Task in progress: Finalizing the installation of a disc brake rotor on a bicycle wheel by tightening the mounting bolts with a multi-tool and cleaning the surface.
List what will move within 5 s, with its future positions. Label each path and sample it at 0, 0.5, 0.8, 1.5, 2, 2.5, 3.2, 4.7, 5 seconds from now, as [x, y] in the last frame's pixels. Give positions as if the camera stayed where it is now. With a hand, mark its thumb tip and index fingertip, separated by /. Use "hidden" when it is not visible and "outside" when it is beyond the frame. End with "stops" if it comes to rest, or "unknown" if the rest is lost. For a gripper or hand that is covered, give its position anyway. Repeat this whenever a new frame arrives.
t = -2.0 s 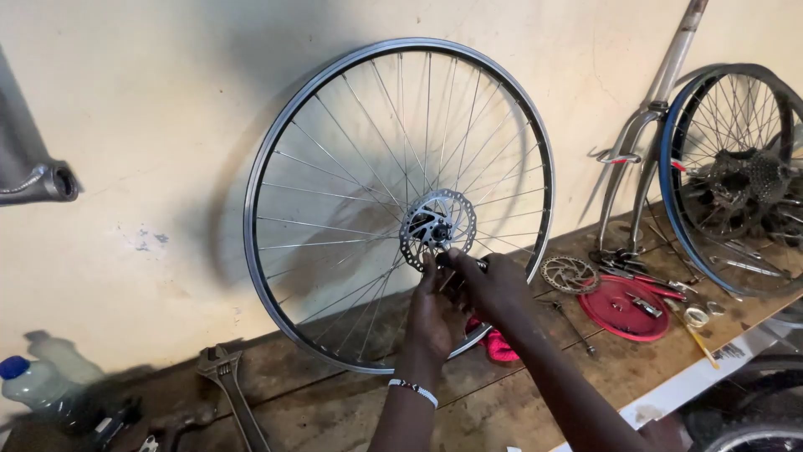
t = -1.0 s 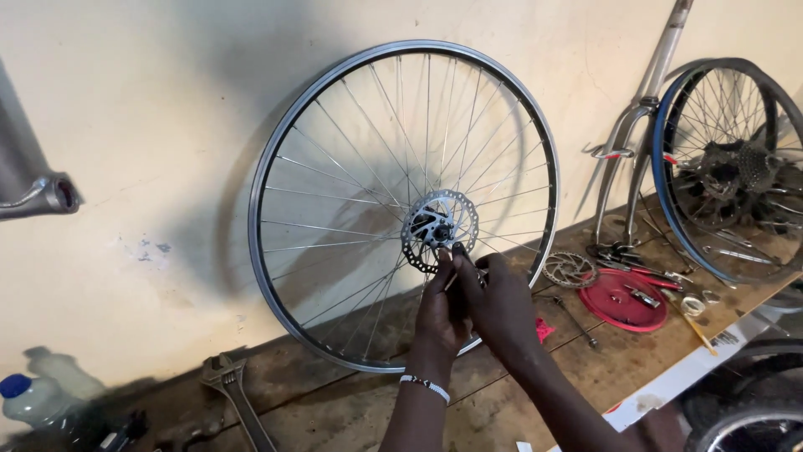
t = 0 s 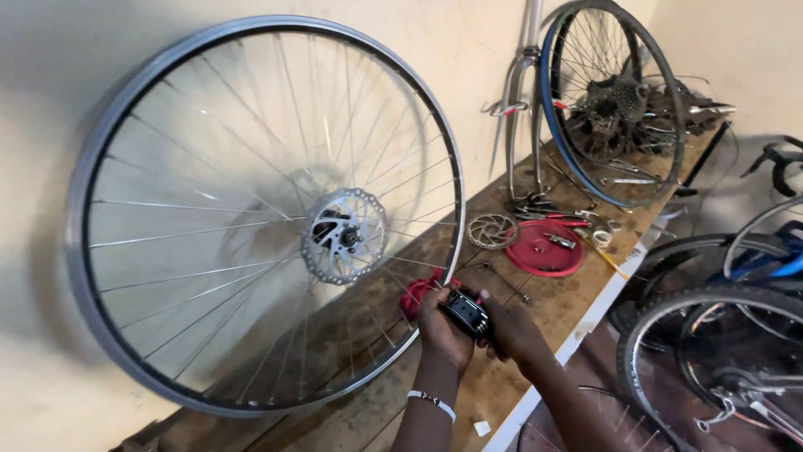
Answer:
black folding multi-tool: [465, 314] [531, 294] [529, 241] [534, 259] [537, 275] [507, 304] [428, 361] [404, 270] [399, 266]
left hand: [447, 292]/[455, 288] [532, 260]/[536, 267] [530, 243]/[537, 238] [545, 227]/[546, 231] [535, 237]/[533, 242] [499, 259]/[496, 261] [412, 298]/[407, 289] [356, 255]/[354, 253] [356, 258]/[357, 256]
right hand: [478, 293]/[477, 330] [556, 271]/[552, 278] [561, 251]/[557, 249] [548, 242]/[546, 240] [544, 227]/[544, 230] [500, 248]/[507, 255] [407, 300]/[412, 299] [375, 262]/[382, 257] [370, 255]/[374, 254]

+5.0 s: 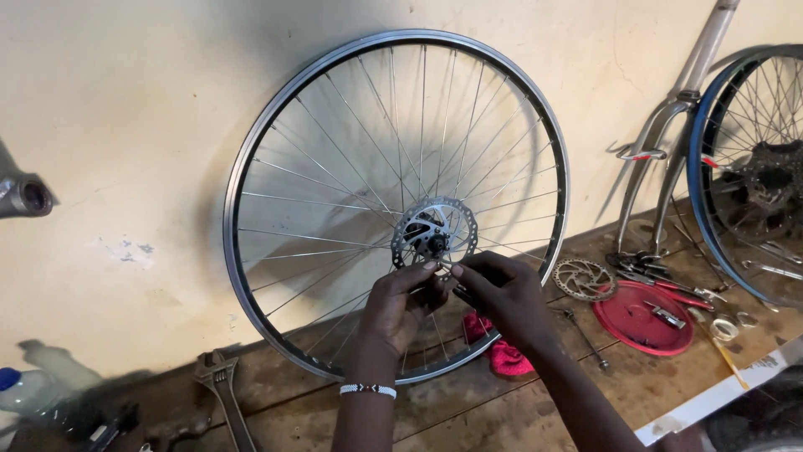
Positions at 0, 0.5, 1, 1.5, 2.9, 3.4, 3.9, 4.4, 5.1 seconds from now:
black folding multi-tool: [474, 286] [479, 283] [480, 282] [466, 277] [430, 272] [428, 274] [432, 289] stops
left hand: [435, 265]/[436, 264] [437, 261]/[440, 262] [438, 272]/[436, 272] [430, 260]/[435, 264] [390, 264]/[389, 262] [396, 267]/[395, 277] [420, 258]/[430, 263] [427, 258]/[431, 274] [436, 255]/[442, 276]
right hand: [449, 268]/[453, 268] [447, 264]/[455, 265] [447, 286]/[448, 279] [438, 265]/[447, 263] [423, 248]/[430, 261] [408, 252]/[430, 265] [403, 256]/[414, 272] [417, 260]/[423, 287] [407, 272]/[429, 304]

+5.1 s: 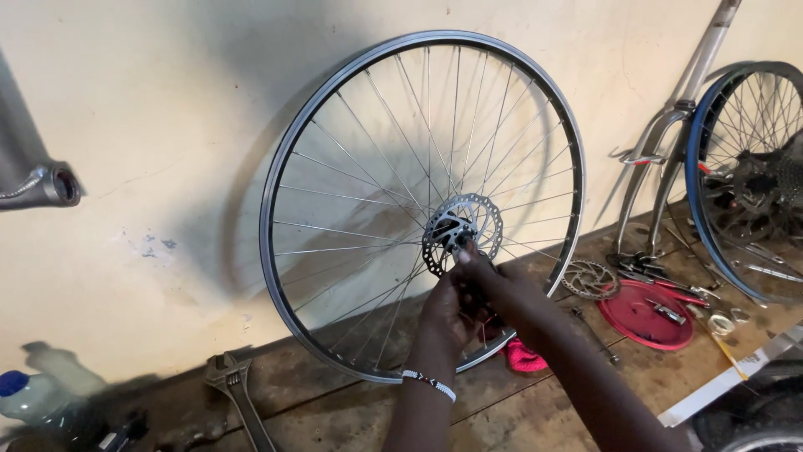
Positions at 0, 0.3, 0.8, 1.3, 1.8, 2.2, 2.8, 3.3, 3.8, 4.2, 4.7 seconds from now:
black folding multi-tool: [470, 284] [467, 282] [475, 282] [469, 279] [480, 273] [496, 265] [485, 291] [514, 321] [512, 322] [511, 307] [510, 292]
left hand: [470, 248]/[476, 268] [451, 247]/[467, 258] [463, 252]/[472, 247] [457, 245]/[468, 248] [467, 235]/[487, 252] [458, 247]/[479, 268] [465, 275]/[472, 285] [468, 287]/[472, 287] [471, 279]/[477, 267] [475, 273]/[477, 264] [472, 272]/[474, 265]
right hand: [450, 262]/[466, 295] [465, 266]/[470, 291] [476, 271]/[482, 292] [468, 262]/[482, 287] [475, 245]/[492, 277] [491, 248]/[485, 280] [481, 276]/[477, 281] [490, 294]/[495, 292] [500, 307]/[498, 302] [502, 295]/[495, 286] [485, 294]/[494, 280]

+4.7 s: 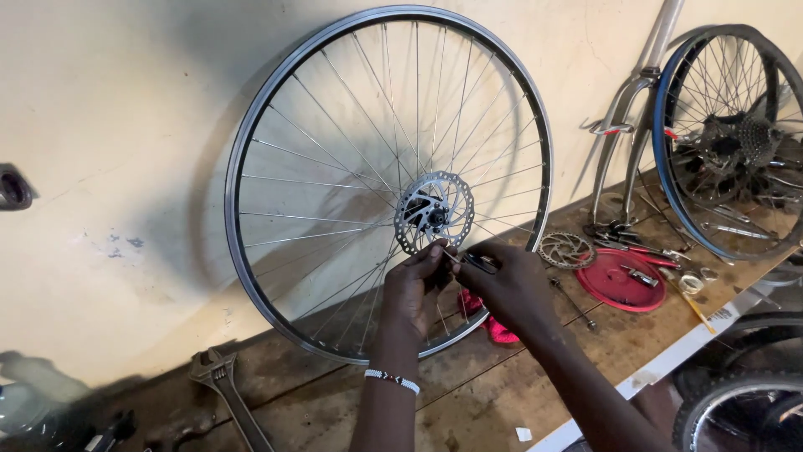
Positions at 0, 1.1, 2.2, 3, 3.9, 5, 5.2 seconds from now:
black folding multi-tool: [478, 264] [455, 235] [445, 232] [441, 240] [460, 239] [453, 232] [455, 229]
left hand: [442, 248]/[445, 241] [430, 218]/[439, 220] [427, 217]/[436, 220] [411, 216]/[439, 229] [430, 227]/[448, 233] [439, 226]/[453, 223] [441, 231]/[450, 227]
right hand: [453, 267]/[463, 254] [436, 232]/[438, 220] [440, 216]/[454, 225] [445, 213]/[454, 243] [458, 206]/[451, 235] [453, 208]/[463, 257] [438, 240]/[471, 260]

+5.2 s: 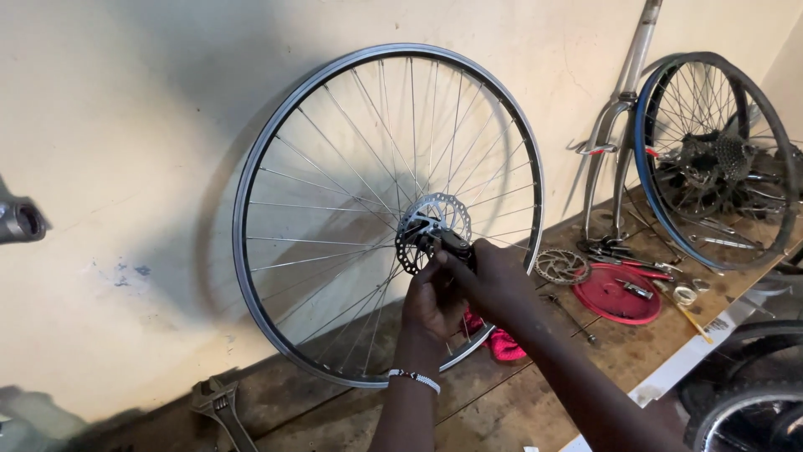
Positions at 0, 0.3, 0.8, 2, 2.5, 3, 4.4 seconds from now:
left hand: [441, 249]/[449, 245] [432, 253]/[452, 265] [433, 239]/[450, 247] [417, 239]/[440, 242] [441, 245]/[446, 249] [429, 245]/[443, 249] [429, 229]/[445, 237]
right hand: [439, 256]/[471, 275] [466, 222]/[450, 265] [462, 227]/[471, 253] [438, 248]/[470, 261] [446, 245]/[470, 228] [436, 242]/[474, 271] [466, 214]/[470, 253]

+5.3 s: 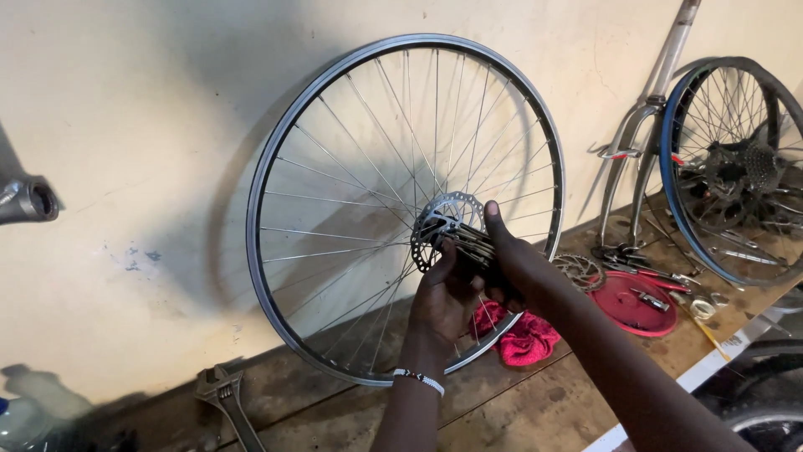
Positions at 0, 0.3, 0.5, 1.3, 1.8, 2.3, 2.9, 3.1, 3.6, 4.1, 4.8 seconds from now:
black folding multi-tool: [474, 247] [471, 252] [468, 248] [474, 248] [447, 239] [448, 226] [457, 226] [465, 232] [477, 249] stops
left hand: [451, 237]/[468, 248] [448, 234]/[463, 238] [452, 233]/[462, 240] [450, 237]/[465, 246] [439, 246]/[460, 254] [407, 279]/[407, 276] [408, 280]/[411, 281] [409, 279]/[410, 281] [407, 280]/[409, 278] [411, 279]/[411, 278] [413, 277]/[412, 277]
right hand: [494, 208]/[475, 267] [471, 226]/[499, 240] [464, 271]/[481, 249] [492, 227]/[496, 237] [457, 255]/[464, 237] [443, 225]/[463, 239] [448, 232]/[465, 240] [453, 242]/[467, 246] [463, 257]/[480, 260] [465, 261]/[479, 259] [463, 248]/[473, 262]

